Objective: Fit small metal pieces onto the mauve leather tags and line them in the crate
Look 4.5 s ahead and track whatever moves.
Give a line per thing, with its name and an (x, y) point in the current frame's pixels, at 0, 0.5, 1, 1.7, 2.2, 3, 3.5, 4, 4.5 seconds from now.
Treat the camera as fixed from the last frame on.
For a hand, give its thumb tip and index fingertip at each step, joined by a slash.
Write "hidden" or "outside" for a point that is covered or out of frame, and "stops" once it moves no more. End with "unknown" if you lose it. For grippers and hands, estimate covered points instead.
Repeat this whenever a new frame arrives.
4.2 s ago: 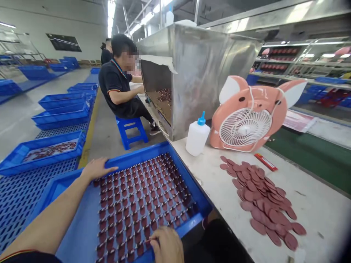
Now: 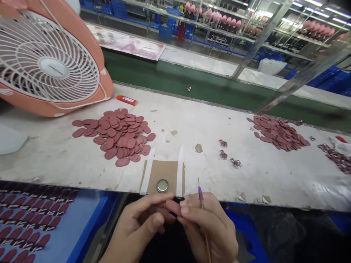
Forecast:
wooden glue stick with purple tip: (206, 230) (228, 215) (185, 223) (217, 213) (205, 199) (189, 225) (217, 204) (211, 197) (200, 220)
mauve oval leather tag: (173, 207) (133, 191) (149, 203) (151, 221) (139, 201) (153, 205) (147, 202) (142, 200) (149, 204)
left hand: (167, 213)/(173, 199) (133, 183)/(139, 181) (152, 202)/(150, 206) (147, 216)/(163, 214) (137, 197)/(146, 195) (153, 203)/(160, 198) (145, 201)/(153, 194) (141, 198)/(149, 194) (147, 204)/(155, 197)
right hand: (182, 211)/(182, 211) (195, 189)/(188, 174) (167, 203)/(159, 196) (181, 197)/(171, 189) (172, 188)/(165, 189) (172, 225)/(162, 215) (182, 195)/(172, 194) (177, 188)/(169, 189) (168, 216)/(157, 211)

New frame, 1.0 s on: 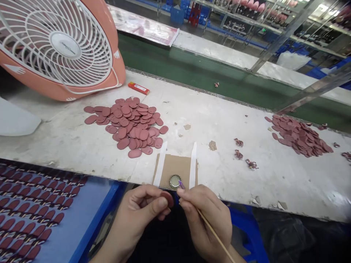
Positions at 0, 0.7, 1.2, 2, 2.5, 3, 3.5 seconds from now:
wooden glue stick with purple tip: (211, 229) (246, 221) (228, 202) (223, 235) (245, 212) (237, 202) (234, 230)
mauve oval leather tag: (166, 199) (169, 219) (155, 197) (170, 202) (163, 198) (157, 195) (165, 201)
left hand: (169, 199)/(166, 202) (167, 215)/(180, 213) (154, 193)/(161, 190) (171, 201)/(176, 195) (162, 197)/(168, 190) (157, 194)/(164, 189) (165, 201)/(170, 193)
right hand: (187, 203)/(180, 196) (201, 198)/(190, 188) (189, 186)/(181, 186) (204, 234)/(186, 217) (203, 196)/(190, 193) (196, 187)/(185, 187) (195, 220)/(179, 211)

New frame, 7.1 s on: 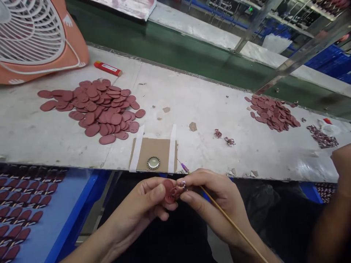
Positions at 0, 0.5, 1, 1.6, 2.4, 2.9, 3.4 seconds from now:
wooden glue stick with purple tip: (222, 212) (219, 213) (209, 210) (208, 212) (194, 205) (192, 200) (191, 194)
mauve oval leather tag: (168, 191) (168, 189) (165, 189) (165, 189) (168, 204) (167, 201) (165, 197)
small metal clasp: (179, 188) (176, 187) (171, 189) (169, 191) (176, 226) (175, 222) (174, 218)
left hand: (168, 186)/(174, 193) (167, 183)/(173, 193) (166, 183)/(172, 192) (168, 184)/(170, 191) (174, 203)/(177, 210) unknown
right hand: (181, 194)/(178, 185) (178, 192)/(175, 187) (176, 192)/(169, 190) (174, 196)/(169, 197) (179, 218)/(170, 212) unknown

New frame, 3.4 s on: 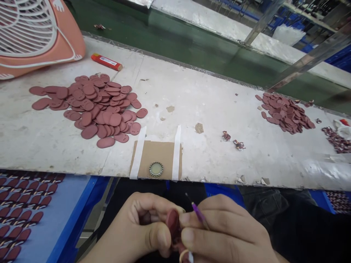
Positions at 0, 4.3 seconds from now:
mauve oval leather tag: (173, 225) outside
left hand: (182, 234)/(185, 228) outside/(4, 259)

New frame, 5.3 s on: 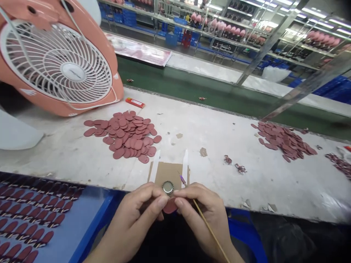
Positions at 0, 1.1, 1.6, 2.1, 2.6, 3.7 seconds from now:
wooden glue stick with purple tip: (206, 223) (210, 193) (213, 224) (223, 218) (211, 196) (214, 195)
mauve oval leather tag: (170, 205) (149, 205) (169, 214) (167, 213) (153, 208) (154, 207)
left hand: (167, 206)/(170, 208) (142, 196)/(149, 189) (164, 204)/(171, 198) (163, 201)/(170, 195) (151, 196)/(156, 191) (154, 195)/(158, 191)
right hand: (177, 200)/(174, 197) (180, 188)/(173, 190) (196, 224)/(181, 218) (200, 209)/(184, 206) (181, 187)/(173, 190) (185, 189)/(176, 190)

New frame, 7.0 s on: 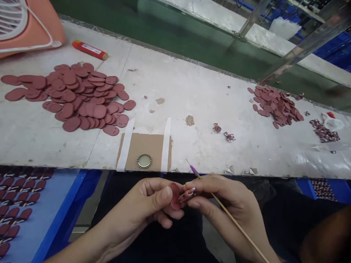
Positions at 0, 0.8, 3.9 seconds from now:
wooden glue stick with purple tip: (229, 216) (219, 228) (190, 236)
mauve oval leather tag: (175, 197) (171, 202) (158, 219)
small metal clasp: (187, 195) (180, 203) (171, 253)
left hand: (177, 189)/(184, 199) (173, 192)/(180, 205) (165, 244)/(171, 213)
right hand: (189, 199)/(187, 193) (181, 207)/(176, 203) (185, 245)/(166, 239)

